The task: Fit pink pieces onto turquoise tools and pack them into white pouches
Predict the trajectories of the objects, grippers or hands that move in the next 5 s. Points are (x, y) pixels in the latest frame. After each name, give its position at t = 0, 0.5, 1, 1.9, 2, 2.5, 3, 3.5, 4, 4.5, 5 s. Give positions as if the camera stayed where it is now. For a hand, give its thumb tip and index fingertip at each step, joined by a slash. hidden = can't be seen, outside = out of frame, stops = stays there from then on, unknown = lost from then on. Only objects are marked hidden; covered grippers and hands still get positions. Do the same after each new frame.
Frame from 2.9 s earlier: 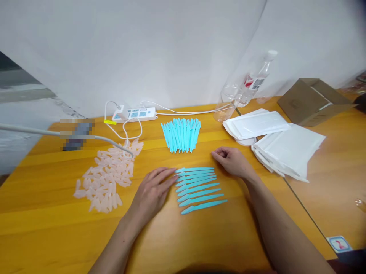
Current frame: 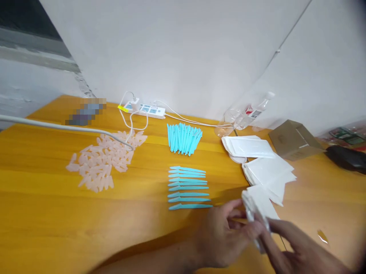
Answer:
white pouch: (260, 209) (256, 226) (250, 194) (251, 182) (248, 181) (230, 162) (234, 165) (230, 169) (234, 167) (234, 167) (229, 166)
turquoise tool: (188, 169) (188, 169) (195, 169) (195, 146) (194, 147) (207, 165) hidden hidden hidden hidden hidden
turquoise tool: (188, 173) (188, 173) (188, 173) (188, 173) (188, 173) (188, 173) (193, 159) (187, 152) hidden hidden hidden
turquoise tool: (188, 177) (188, 177) (188, 177) (188, 177) (188, 177) (188, 177) (188, 177) (188, 177) (196, 174) (179, 146) (193, 153)
left hand: (259, 230)/(249, 205) (229, 217)/(227, 213) (197, 168)/(196, 171) (200, 144)/(201, 133) (192, 140)/(189, 131) (200, 157)/(204, 153) (191, 158)/(192, 158) (181, 145)/(175, 143) (193, 169)/(194, 171) (183, 153)/(185, 142) (186, 151)/(178, 143)

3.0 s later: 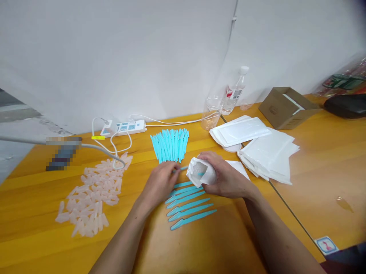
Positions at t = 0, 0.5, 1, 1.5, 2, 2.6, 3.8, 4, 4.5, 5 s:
turquoise tool: (181, 169) (169, 167) hidden hidden hidden hidden hidden hidden hidden hidden
turquoise tool: (183, 184) (183, 184) (188, 184) (158, 164) (172, 170) hidden hidden hidden hidden hidden
turquoise tool: (185, 195) (185, 195) (185, 195) (185, 195) (185, 195) (185, 195) (185, 195) (189, 190) (159, 171) hidden
left hand: (177, 170)/(179, 169) (158, 164)/(154, 161) (185, 179)/(186, 180) (165, 169)/(165, 155) (163, 169)/(154, 162) (186, 188)/(188, 190) (181, 181)/(186, 179) (187, 190)/(190, 191) (154, 170)/(137, 154) (188, 191)/(191, 188)
right hand: (206, 184)/(196, 165) (200, 184)/(193, 168) (203, 182)/(193, 158) (203, 181)/(192, 161) (199, 185)/(187, 164) (201, 183)/(189, 162) (200, 183)/(192, 166) (200, 183)/(193, 166) (198, 184)/(191, 167) (199, 183)/(194, 166)

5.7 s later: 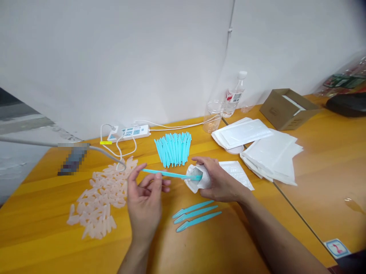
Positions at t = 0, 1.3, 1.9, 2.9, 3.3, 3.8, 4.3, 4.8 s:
white pouch: (219, 176) (219, 176) (218, 176) (218, 177) (219, 177) (214, 181) (233, 148) (240, 134)
turquoise tool: (193, 208) (167, 169) hidden hidden hidden hidden hidden hidden
turquoise tool: (196, 213) (196, 213) (203, 208) hidden hidden hidden hidden hidden
turquoise tool: (199, 220) (199, 220) (199, 220) (201, 219) (154, 198) (210, 182) hidden hidden
left hand: (165, 175)/(152, 163) (167, 170)/(163, 167) (197, 212)/(201, 210) (195, 214)/(197, 199) (160, 201)/(154, 185) (163, 196)/(150, 172) (147, 207)/(138, 188) (121, 220)/(119, 207)
right hand: (203, 188)/(193, 161) (202, 190)/(191, 162) (202, 189)/(192, 161) (201, 191)/(190, 163) (202, 191)/(191, 163) (207, 193)/(198, 153) unknown

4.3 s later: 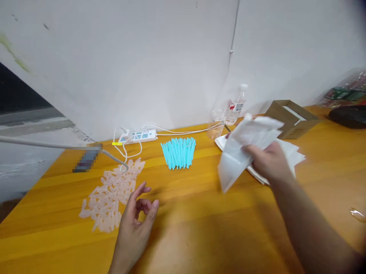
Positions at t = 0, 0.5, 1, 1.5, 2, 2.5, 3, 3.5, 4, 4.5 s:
white pouch: (234, 153) (243, 141) stops
turquoise tool: hidden hidden (193, 152) (195, 154) (193, 191) (191, 195) (191, 184) stops
turquoise tool: hidden hidden hidden hidden hidden hidden hidden (193, 154) (200, 149) (193, 187)
translucent pink cap: hidden hidden hidden (123, 213) (145, 199) (176, 196) (180, 184) stops
translucent pink cap: hidden hidden hidden hidden hidden (124, 222) (124, 222) (124, 222) (146, 204) (165, 190)
left hand: (155, 201)/(147, 185) (130, 214)/(129, 202) (122, 222)/(125, 215) (124, 217)/(125, 215) (144, 202)/(147, 199) (174, 196)/(176, 197) (180, 186)/(183, 182) (163, 196)/(163, 189) (128, 221)/(129, 214) (164, 192)/(165, 188)

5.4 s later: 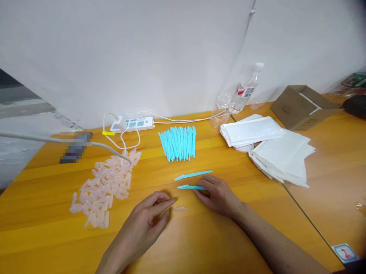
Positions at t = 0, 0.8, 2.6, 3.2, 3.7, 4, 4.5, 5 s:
turquoise tool: (197, 187) (196, 191) (191, 180) (195, 179) stops
turquoise tool: hidden hidden (193, 143) (198, 144) (196, 200) (197, 198) (198, 198) (199, 196)
translucent pink cap: (181, 209) (177, 193) (180, 181) stops
translucent pink cap: hidden hidden hidden hidden hidden hidden (132, 200) (163, 197)
left hand: (168, 210)/(181, 199) (178, 193)/(181, 194) outside/(177, 245) (102, 220)/(101, 216) (109, 220)/(110, 216) (123, 211)/(127, 205) (127, 207)/(133, 198) (160, 193)/(161, 189)
right hand: (198, 189)/(196, 190) (198, 194)/(196, 194) (197, 179)/(193, 175) (197, 144)/(199, 147) (202, 202)/(203, 205) (203, 200)/(202, 203) stops

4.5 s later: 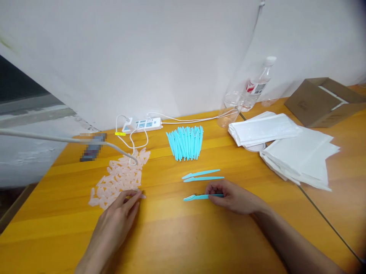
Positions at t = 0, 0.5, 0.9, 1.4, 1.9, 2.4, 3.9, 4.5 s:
turquoise tool: (205, 196) (206, 194) (206, 193) (206, 194) (206, 183) (199, 183) stops
turquoise tool: hidden hidden hidden hidden hidden hidden (202, 178) (197, 186)
translucent pink cap: (142, 196) (171, 195) (175, 193) (188, 198) (192, 185) (187, 185) (187, 185) hidden
translucent pink cap: hidden hidden hidden hidden hidden hidden (154, 190) (176, 190)
left hand: (138, 203)/(143, 195) (168, 191)/(169, 187) (174, 194)/(175, 188) (185, 201)/(187, 208) (191, 190)/(196, 182) (191, 187)/(194, 176) (151, 197)/(153, 193) (171, 197)/(174, 194)
right hand: (209, 199)/(208, 200) (211, 199)/(209, 200) (210, 197)/(210, 198) (210, 197)/(209, 199) (210, 187)/(208, 187) (207, 172)/(207, 173) (210, 183)/(201, 180) (206, 187)/(197, 185)

